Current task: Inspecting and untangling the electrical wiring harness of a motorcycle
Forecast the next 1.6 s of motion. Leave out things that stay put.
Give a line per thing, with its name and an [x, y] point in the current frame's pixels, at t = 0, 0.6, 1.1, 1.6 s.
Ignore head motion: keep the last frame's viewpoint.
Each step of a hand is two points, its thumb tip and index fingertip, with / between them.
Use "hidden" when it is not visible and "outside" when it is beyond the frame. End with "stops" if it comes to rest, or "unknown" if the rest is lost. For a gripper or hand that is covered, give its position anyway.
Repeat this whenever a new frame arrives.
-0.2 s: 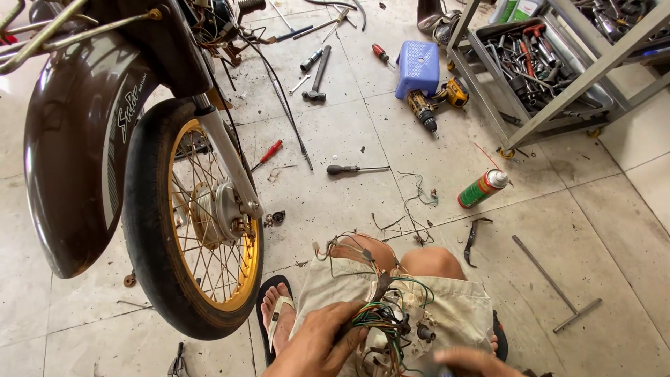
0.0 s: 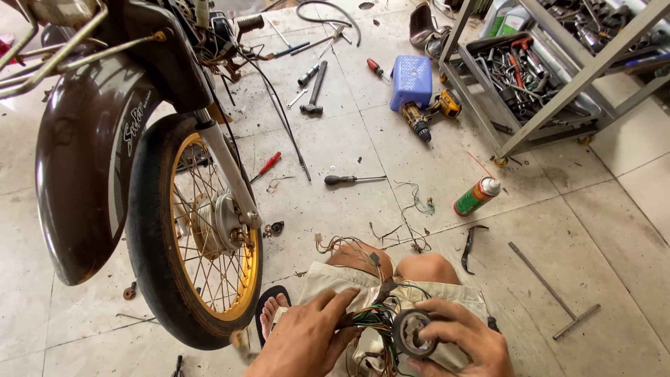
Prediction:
roll of black electrical tape: [415, 333] [384, 285] [379, 268] [376, 260]
left hand: [355, 330]/[354, 290] [386, 311]/[386, 291] [379, 294]/[380, 275] [387, 285]/[381, 270]
right hand: [413, 366]/[424, 340] [402, 308]/[403, 287] [397, 285]/[400, 277] [397, 274]/[405, 252]

